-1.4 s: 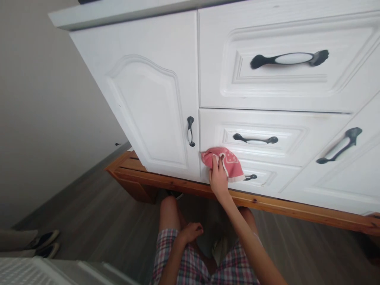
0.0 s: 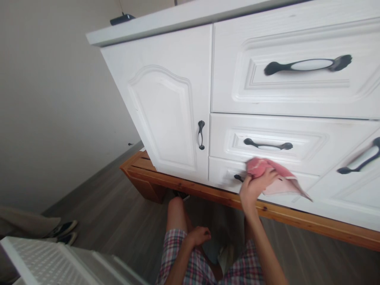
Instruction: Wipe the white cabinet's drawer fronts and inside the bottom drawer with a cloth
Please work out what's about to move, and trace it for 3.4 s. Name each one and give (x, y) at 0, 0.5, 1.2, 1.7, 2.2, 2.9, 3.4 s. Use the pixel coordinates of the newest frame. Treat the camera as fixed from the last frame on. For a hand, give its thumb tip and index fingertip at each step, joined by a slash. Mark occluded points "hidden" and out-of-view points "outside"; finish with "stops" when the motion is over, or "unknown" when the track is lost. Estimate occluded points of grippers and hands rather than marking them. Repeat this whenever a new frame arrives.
red patterned cloth: (273, 175) (227, 176) (294, 197) (236, 170) (236, 188) (287, 190) (237, 177)
left hand: (212, 239)/(210, 237) (211, 237)/(209, 235) (210, 232)/(208, 226) (210, 235)/(210, 232) stops
right hand: (249, 177)/(266, 167) (217, 181)/(215, 176) (278, 194)/(285, 190) (224, 177)/(222, 170) (232, 192)/(230, 184) (277, 185)/(285, 183) (226, 181)/(221, 172)

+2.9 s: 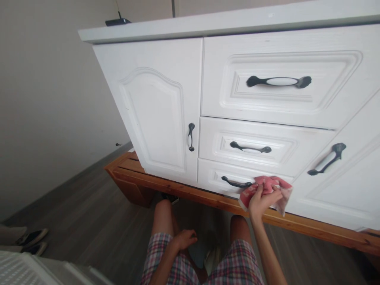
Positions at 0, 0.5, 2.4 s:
red patterned cloth: (267, 190) (224, 178) (222, 191)
right hand: (259, 185)/(266, 183) (214, 182)/(210, 174) (220, 197)/(216, 187)

